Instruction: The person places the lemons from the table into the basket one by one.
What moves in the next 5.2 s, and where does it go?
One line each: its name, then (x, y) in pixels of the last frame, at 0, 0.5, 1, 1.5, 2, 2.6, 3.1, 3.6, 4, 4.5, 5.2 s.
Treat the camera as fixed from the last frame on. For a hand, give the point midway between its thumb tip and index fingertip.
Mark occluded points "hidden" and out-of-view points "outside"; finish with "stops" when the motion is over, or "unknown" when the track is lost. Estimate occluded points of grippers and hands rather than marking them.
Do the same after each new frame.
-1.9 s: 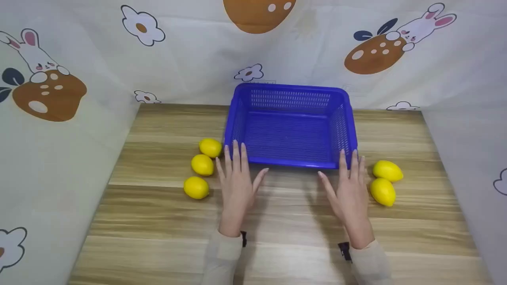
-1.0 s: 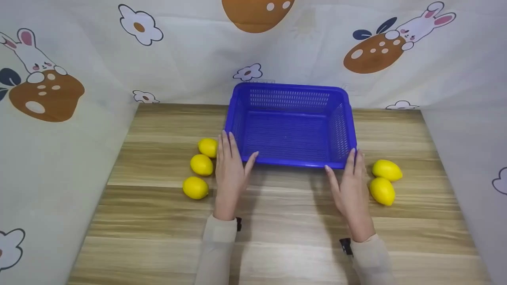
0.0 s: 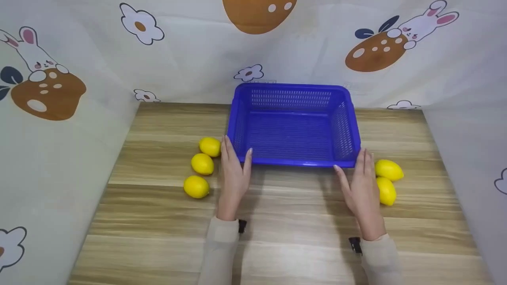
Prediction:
right hand: (347, 160) (363, 168) (383, 182) (386, 189) (383, 188) (380, 187) (378, 189) stops

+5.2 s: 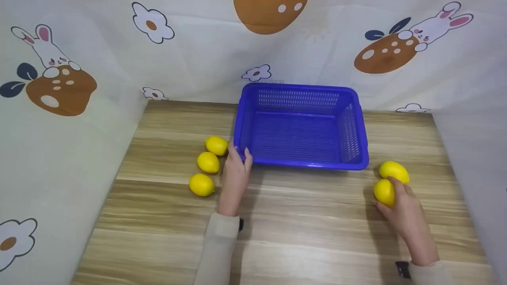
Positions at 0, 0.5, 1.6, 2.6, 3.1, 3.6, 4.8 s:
yellow lemon: (386, 192) (386, 190) (387, 175) (383, 159) (379, 154) (374, 147) (362, 134)
right hand: (381, 193) (382, 191) (381, 175) (374, 160) (369, 154) (363, 146) (352, 134)

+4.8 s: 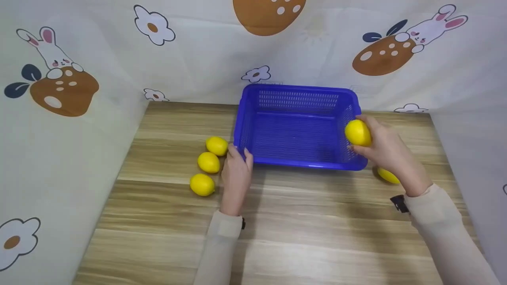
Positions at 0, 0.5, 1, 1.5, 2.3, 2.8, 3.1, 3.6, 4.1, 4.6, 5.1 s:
yellow lemon: (358, 133) (352, 131) (346, 129) (317, 153) stops
right hand: (351, 134) (346, 132) (341, 129) (341, 126) (345, 132) (347, 137) (349, 141) (353, 145) (359, 149) (365, 155) (370, 160)

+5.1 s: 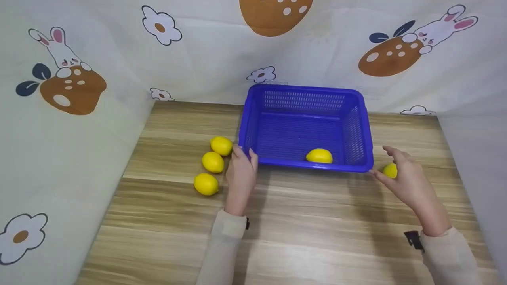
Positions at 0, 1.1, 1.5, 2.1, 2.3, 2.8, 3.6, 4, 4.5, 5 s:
right hand: (376, 163) (385, 169) (389, 171) (392, 170) (391, 170) (391, 169) (388, 169) stops

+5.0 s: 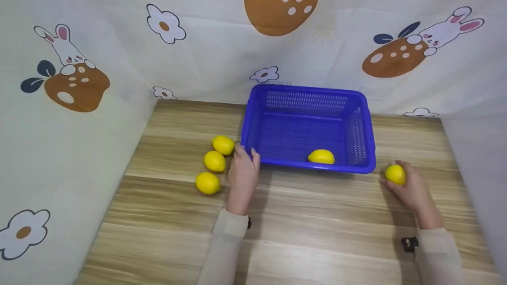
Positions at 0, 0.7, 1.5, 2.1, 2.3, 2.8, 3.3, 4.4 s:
yellow lemon: (395, 175) (396, 176) (400, 171) (401, 169) (403, 169) (406, 168) (408, 165) (410, 143)
left hand: (244, 150) (243, 150) (242, 148) (242, 146) (244, 143) (250, 139) (256, 139) (259, 141)
right hand: (388, 173) (388, 174) (392, 170) (393, 167) (394, 168) (397, 166) (398, 163) (397, 143)

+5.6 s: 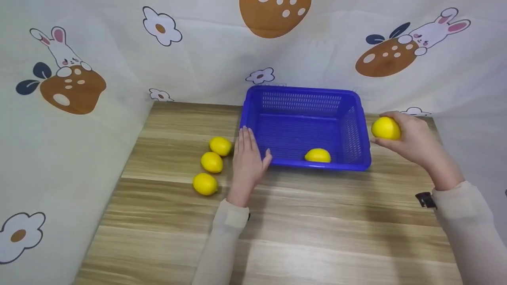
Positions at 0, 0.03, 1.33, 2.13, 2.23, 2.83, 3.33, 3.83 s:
yellow lemon: (386, 129) (385, 129) (368, 120) (358, 114) (357, 114) (277, 137) stops
right hand: (373, 131) (373, 130) (355, 122) (346, 117) (344, 116) (345, 115) (348, 120) (351, 126)

